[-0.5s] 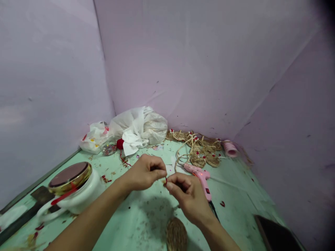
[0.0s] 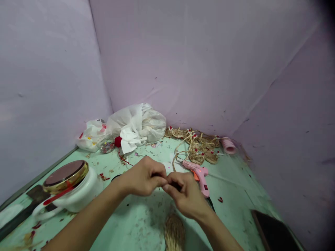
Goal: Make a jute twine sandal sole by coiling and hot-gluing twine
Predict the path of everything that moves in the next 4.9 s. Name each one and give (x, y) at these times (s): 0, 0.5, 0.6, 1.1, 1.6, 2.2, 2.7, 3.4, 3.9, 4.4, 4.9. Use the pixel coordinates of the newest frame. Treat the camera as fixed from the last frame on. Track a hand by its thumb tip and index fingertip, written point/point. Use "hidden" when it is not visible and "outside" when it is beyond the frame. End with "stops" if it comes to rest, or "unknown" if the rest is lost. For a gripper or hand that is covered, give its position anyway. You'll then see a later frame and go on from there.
jute twine strand: (171, 190) (175, 198) (173, 200) (173, 185) (167, 179) (168, 193) (152, 200) (152, 200) (152, 201) (151, 206) (155, 200)
red yarn strand: (166, 181) (174, 166) (173, 168) (164, 174) (162, 177) (165, 177) (159, 182) (161, 178) (163, 179) (161, 181) (161, 182)
left hand: (166, 182)/(161, 184) (172, 169)/(173, 176) (171, 168)/(171, 175) (166, 164)/(162, 170) (163, 168)/(161, 171) (164, 174)/(163, 177) (155, 181)/(156, 183) (157, 179)/(159, 180) (157, 181)/(161, 184) (160, 175)/(167, 174) (156, 184)/(161, 186)
right hand: (164, 186)/(167, 194) (173, 169)/(174, 175) (172, 169)/(171, 177) (196, 167)/(193, 171) (169, 181)/(165, 180) (167, 177)/(168, 180) (163, 183)/(162, 183) (163, 181)/(162, 183) (163, 183)/(165, 183) (164, 189)/(161, 189) (165, 186)/(161, 188)

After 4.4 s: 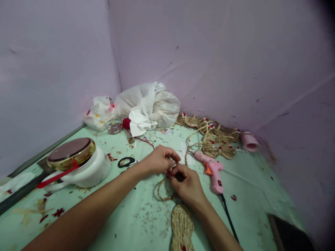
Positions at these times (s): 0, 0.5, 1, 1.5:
jute twine strand: (159, 192) (163, 187) (161, 187) (159, 187)
left hand: (171, 163)/(178, 163) (165, 171)/(170, 174) (166, 170)/(170, 172) (162, 168)/(166, 171)

